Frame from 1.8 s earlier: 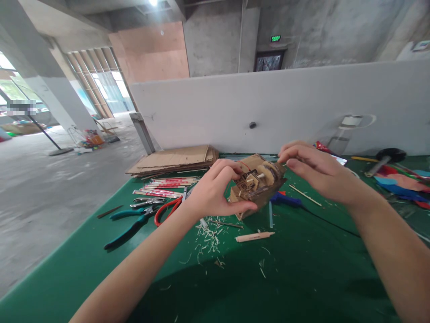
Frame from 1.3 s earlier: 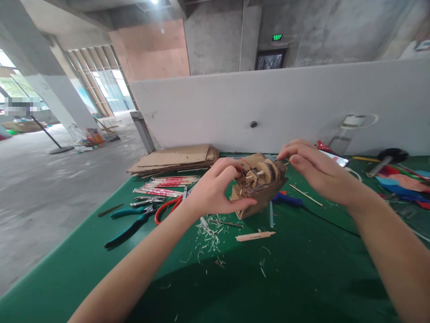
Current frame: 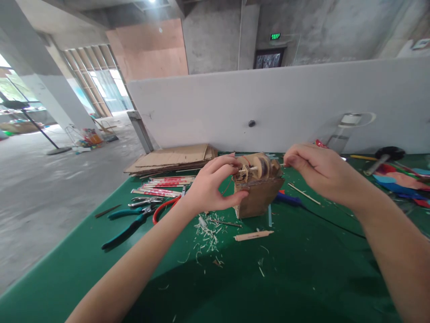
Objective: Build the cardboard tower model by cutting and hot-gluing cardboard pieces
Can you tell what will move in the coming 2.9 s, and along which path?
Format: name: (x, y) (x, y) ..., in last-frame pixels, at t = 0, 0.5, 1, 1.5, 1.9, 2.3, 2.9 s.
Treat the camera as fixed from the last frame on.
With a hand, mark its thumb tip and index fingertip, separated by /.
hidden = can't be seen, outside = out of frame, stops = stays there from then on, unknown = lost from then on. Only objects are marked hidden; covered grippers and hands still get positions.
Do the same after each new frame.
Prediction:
right hand: (289, 158)/(289, 169) (285, 168)/(284, 167) (290, 162)/(288, 168) (283, 165)/(280, 155) (292, 155)/(281, 153) (286, 168)/(282, 160) (294, 154)/(283, 153)

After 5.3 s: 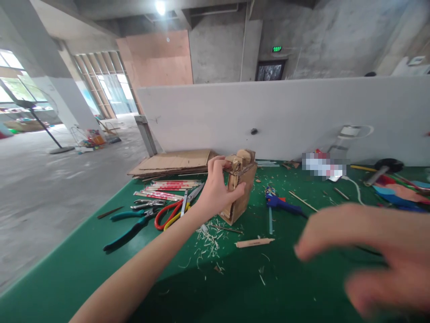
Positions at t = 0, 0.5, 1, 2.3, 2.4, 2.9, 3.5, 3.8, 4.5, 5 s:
cardboard tower model: (241, 187) (240, 183) (243, 181) (249, 170) (257, 163) (257, 171) (249, 172) (245, 174) (238, 179) (248, 175)
left hand: (241, 185)/(232, 169) (229, 176)/(228, 158) (232, 178)/(227, 160) (244, 180)/(244, 181) (251, 181)/(249, 182) (248, 183)/(248, 178) (237, 179)/(236, 176) (231, 170)/(228, 173) (214, 143)/(218, 152) (236, 157)/(239, 174)

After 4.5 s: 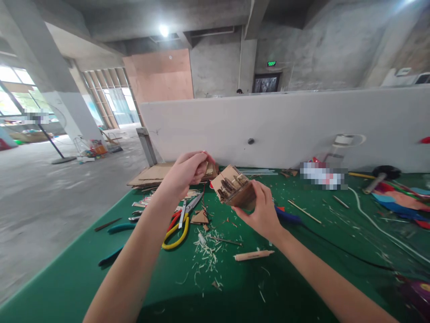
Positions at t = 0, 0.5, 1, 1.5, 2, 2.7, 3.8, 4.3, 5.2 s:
cardboard tower model: (234, 189) (244, 186) (252, 180) (243, 187) (241, 174) stops
large cardboard sheet: (158, 172) (158, 172) (158, 172) (158, 172) (158, 172) (158, 172) (158, 172) (173, 171) (185, 156)
left hand: (209, 156)/(213, 165) (230, 169)/(233, 186) (255, 226)/(254, 230) (263, 254)/(251, 262) (264, 249)/(246, 254) outside/(269, 294) (210, 211)/(211, 201) (193, 179)/(196, 176) (181, 157)/(188, 151)
right hand: (236, 205)/(253, 179) (237, 199)/(258, 173) (241, 188)/(266, 170) (247, 192)/(257, 175) (246, 181)/(251, 170) (252, 183)/(256, 171) (249, 243)/(240, 240) (249, 248)/(240, 247) (251, 244)/(240, 237)

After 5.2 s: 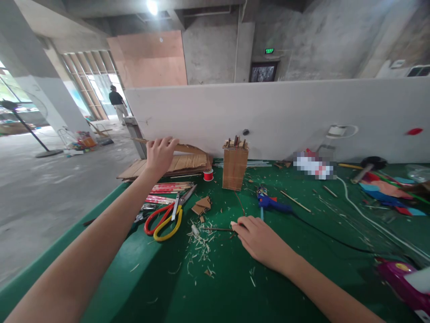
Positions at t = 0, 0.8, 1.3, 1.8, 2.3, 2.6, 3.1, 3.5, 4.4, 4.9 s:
large cardboard sheet: (173, 146) (176, 191) (189, 254) (198, 280) (197, 282) (189, 286) stops
red and yellow scissors: (170, 214) (170, 214) (170, 214) (170, 214) (170, 214) (170, 214) (170, 214) (174, 211) (183, 207) (231, 199)
pale pink pen: (234, 224) (234, 224) (234, 224) (234, 224) (234, 224) (234, 224) (248, 219) (258, 210) stops
silver utility knife: (175, 206) (175, 206) (175, 206) (175, 206) (177, 200) (172, 200) (163, 199) (146, 202) stops
left hand: (171, 148)/(178, 142) (197, 225)/(213, 211) (214, 217)/(212, 197) (217, 229)/(208, 234) (180, 206)/(171, 209) (176, 206)/(170, 211) (168, 198)/(163, 197) (181, 205)/(172, 208) (198, 177)/(197, 188) (237, 184)/(235, 196)
right hand: (243, 234)/(232, 228) (248, 203)/(234, 199) (250, 233)/(237, 217) (255, 221)/(255, 227) (254, 233)/(256, 234) (250, 242)/(257, 239) (257, 223)/(260, 228) (266, 215)/(271, 220) (231, 248)/(216, 236) (231, 226)/(232, 213)

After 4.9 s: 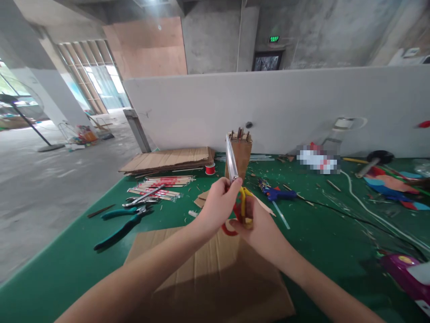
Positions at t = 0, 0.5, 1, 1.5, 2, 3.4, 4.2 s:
large cardboard sheet: (205, 278) (201, 277) (197, 245) (201, 296) (195, 259) (201, 281) (201, 281)
red and yellow scissors: (236, 190) (279, 202) (275, 208) (273, 204) (284, 196) (248, 220) (248, 219)
left hand: (240, 177)/(238, 189) (239, 255)/(229, 229) (229, 208)/(216, 205) (245, 263)/(229, 256) (230, 205)/(218, 207) (205, 210)/(206, 208) (188, 201)/(190, 200)
right hand: (233, 219)/(235, 207) (267, 208)/(270, 212) (260, 215)/(267, 218) (259, 213)/(271, 214) (270, 203)/(280, 203) (257, 226)/(253, 216) (257, 228)/(253, 217)

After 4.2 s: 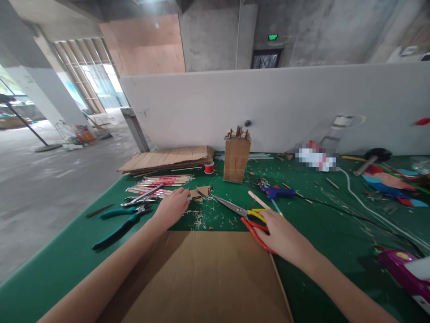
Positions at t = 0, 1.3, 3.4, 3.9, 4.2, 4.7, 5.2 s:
large cardboard sheet: (202, 281) (202, 281) (202, 281) (202, 281) (202, 281) (204, 283) (213, 286)
red and yellow scissors: (247, 216) (237, 218) (244, 222) (244, 222) (244, 222) (240, 218) (244, 212)
left hand: (188, 200)/(189, 198) (204, 187)/(208, 177) (196, 218)/(199, 203) (198, 224)/(200, 218) (204, 229)/(203, 220) (217, 269)/(217, 246) (222, 284)/(213, 250)

